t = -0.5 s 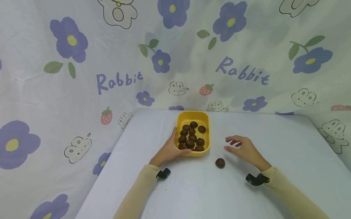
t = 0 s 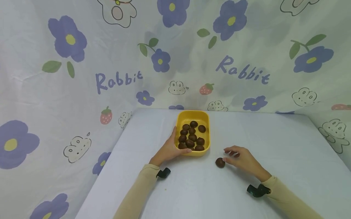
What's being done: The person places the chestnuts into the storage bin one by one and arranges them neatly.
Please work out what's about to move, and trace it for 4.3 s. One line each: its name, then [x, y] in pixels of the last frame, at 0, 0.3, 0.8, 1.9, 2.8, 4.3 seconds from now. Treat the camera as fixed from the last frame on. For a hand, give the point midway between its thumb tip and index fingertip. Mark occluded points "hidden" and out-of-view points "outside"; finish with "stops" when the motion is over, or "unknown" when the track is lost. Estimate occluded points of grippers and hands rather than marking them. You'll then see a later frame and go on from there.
brown chestnut: [220, 162] [220, 163] [220, 162] [223, 153] [219, 134] [200, 131]
right hand: [219, 157] [217, 161] [216, 164] [219, 156] [214, 136] [195, 132]

